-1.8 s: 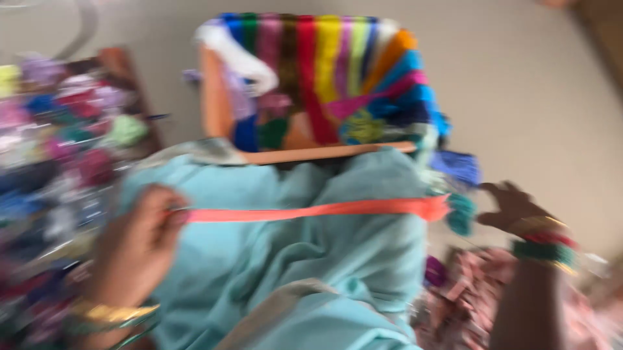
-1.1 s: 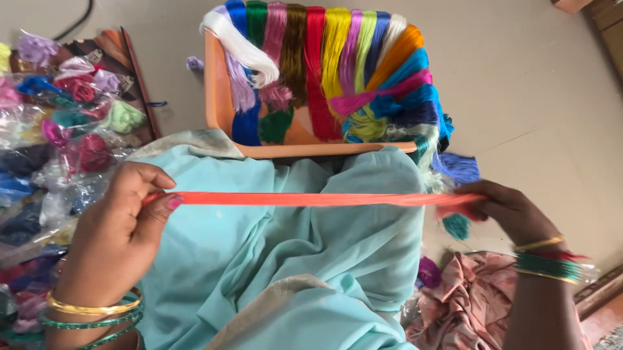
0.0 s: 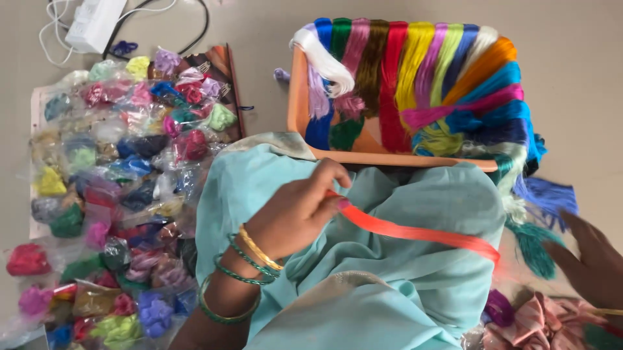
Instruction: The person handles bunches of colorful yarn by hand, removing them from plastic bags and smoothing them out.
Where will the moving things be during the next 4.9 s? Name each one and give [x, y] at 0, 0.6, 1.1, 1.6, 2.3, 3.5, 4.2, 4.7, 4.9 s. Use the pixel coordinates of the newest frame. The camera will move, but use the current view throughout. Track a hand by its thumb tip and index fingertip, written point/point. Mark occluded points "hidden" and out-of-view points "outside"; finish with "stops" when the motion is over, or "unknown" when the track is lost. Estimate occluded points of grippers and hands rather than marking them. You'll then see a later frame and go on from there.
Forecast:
coral silk yarn bunch: [414, 233] [404, 210] [413, 215] [385, 196] [457, 235] [359, 188] [385, 190] [388, 214] [434, 208]
left hand: [342, 202]/[339, 180] [317, 193]/[320, 185] [309, 198]/[312, 186] [283, 198]/[297, 182] [363, 221]/[359, 214] [270, 182]/[265, 171] [336, 189]/[335, 177] [311, 176]/[311, 165] [413, 199]/[411, 186]
right hand: [544, 247]/[559, 213] [505, 245]/[489, 227] [523, 239]/[526, 200] [438, 216]/[415, 176] [371, 225]/[369, 164] [462, 209]/[442, 195] [390, 211]/[377, 164] [543, 235]/[555, 205] [403, 228]/[411, 151]

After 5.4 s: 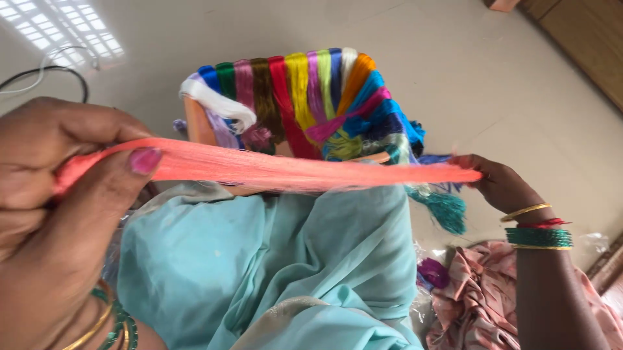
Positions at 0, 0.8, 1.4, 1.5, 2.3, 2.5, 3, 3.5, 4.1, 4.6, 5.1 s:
coral silk yarn bunch: [277, 171] [247, 184] [315, 231] [327, 228] [301, 226] [345, 207] [330, 205] [308, 217] [347, 225] [314, 203] [308, 222]
left hand: [130, 147]/[119, 129] [111, 187]/[110, 189] [242, 273]/[242, 258] [261, 280]/[260, 267] [231, 227]/[230, 214] [277, 236]/[276, 222] [206, 235]/[200, 213] [246, 249]/[241, 207] [265, 232]/[269, 201] [216, 218]/[216, 209] [195, 226]/[193, 223]
right hand: [464, 179]/[452, 165] [393, 189]/[379, 191] [325, 260]/[316, 188] [276, 299]/[251, 230] [401, 207]/[393, 151] [289, 260]/[259, 222] [443, 193]/[440, 174] [320, 228]/[302, 218] [384, 217]/[376, 158] [405, 207]/[390, 207] [428, 192]/[423, 173]

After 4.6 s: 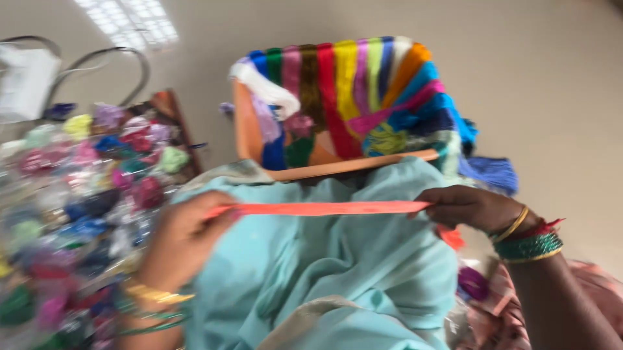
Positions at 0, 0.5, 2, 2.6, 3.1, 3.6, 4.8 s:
coral silk yarn bunch: [336, 208] [329, 229] [285, 196] [352, 238] [295, 204] [298, 222] [263, 218]
left hand: [238, 218]/[238, 209] [217, 226]/[215, 222] [187, 212]/[187, 201] [259, 213]/[256, 202] [153, 205]/[147, 192] [212, 160]/[206, 157] [195, 209]/[198, 191]
right hand: [431, 218]/[415, 217] [457, 202]/[453, 182] [363, 200]/[341, 193] [442, 213]/[433, 173] [435, 197]/[423, 191] [407, 206]/[398, 175] [283, 240]/[264, 184]

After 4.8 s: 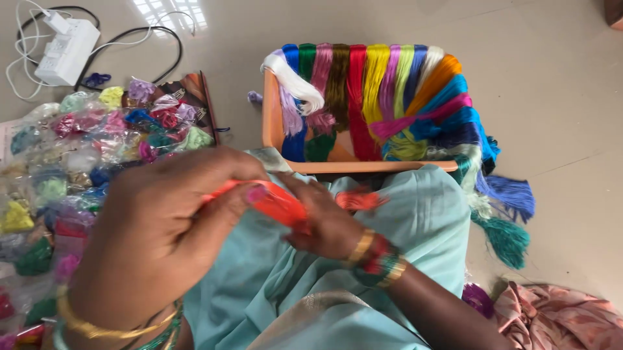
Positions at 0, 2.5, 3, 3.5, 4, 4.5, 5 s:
coral silk yarn bunch: [287, 209] [311, 207] [337, 240] [336, 227] [347, 236] [332, 223] [407, 229]
left hand: [236, 186]/[242, 170] [143, 193]/[145, 191] [316, 245]/[320, 214] [217, 225]/[217, 218] [309, 229]/[309, 219] [189, 211]/[188, 208] [314, 236]/[316, 224]
right hand: [297, 236]/[289, 178] [524, 237]/[507, 232] [335, 259]/[319, 214] [512, 247]/[503, 236] [346, 254]/[332, 247] [501, 248]/[490, 242] [324, 278]/[321, 178]

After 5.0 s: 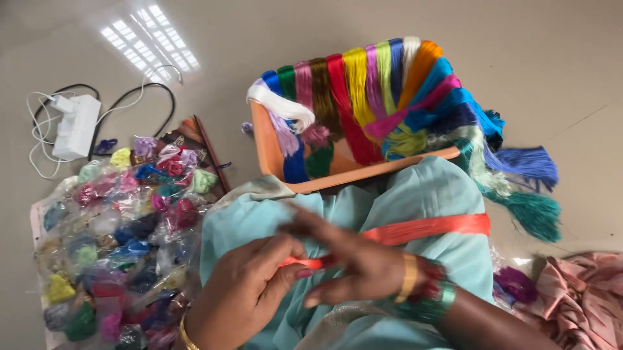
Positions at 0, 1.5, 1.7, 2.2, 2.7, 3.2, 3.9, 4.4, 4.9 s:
coral silk yarn bunch: [382, 234] [318, 249] [316, 264] [312, 261] [307, 264] [299, 266] stops
left hand: [292, 260]/[291, 248] [447, 239]/[437, 250] [417, 210]/[420, 223] [407, 250]/[420, 255] [394, 243]/[400, 246] [393, 253]/[397, 261] [385, 256]/[391, 262] [387, 256]/[393, 260] [388, 256]/[388, 256]
right hand: [310, 299]/[285, 203] [496, 225]/[492, 218] [455, 252]/[447, 244] [416, 230]/[411, 227] [411, 248]/[401, 235] [403, 268]/[401, 255] [397, 269]/[399, 260] [394, 267]/[395, 240] [401, 261]/[399, 253]

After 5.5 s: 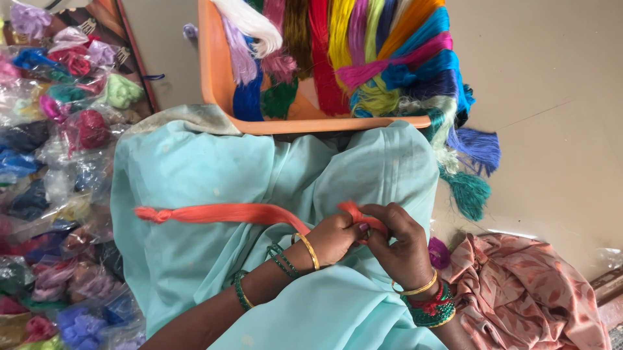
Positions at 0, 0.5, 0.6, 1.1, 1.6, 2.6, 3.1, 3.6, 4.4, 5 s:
coral silk yarn bunch: [258, 213] [252, 210] [253, 210] [258, 211] [257, 214] [256, 216] [294, 208] [296, 211] [319, 216] [290, 180]
left hand: [366, 226]/[371, 233] [357, 232]/[354, 226] [354, 230]/[347, 220] [346, 222]/[349, 217] [362, 219]/[370, 224] [362, 216]/[367, 214] [355, 222]/[361, 198] [238, 224]/[229, 203] [225, 182]/[207, 172] [194, 181]/[184, 160]
right hand: [374, 235]/[365, 211] [357, 237]/[346, 212] [356, 237]/[345, 212] [361, 227]/[354, 214] [378, 225]/[379, 211] [381, 222]/[380, 212] [436, 223]/[436, 220] [356, 230]/[347, 186] [428, 225]/[434, 183] [349, 207]/[346, 208]

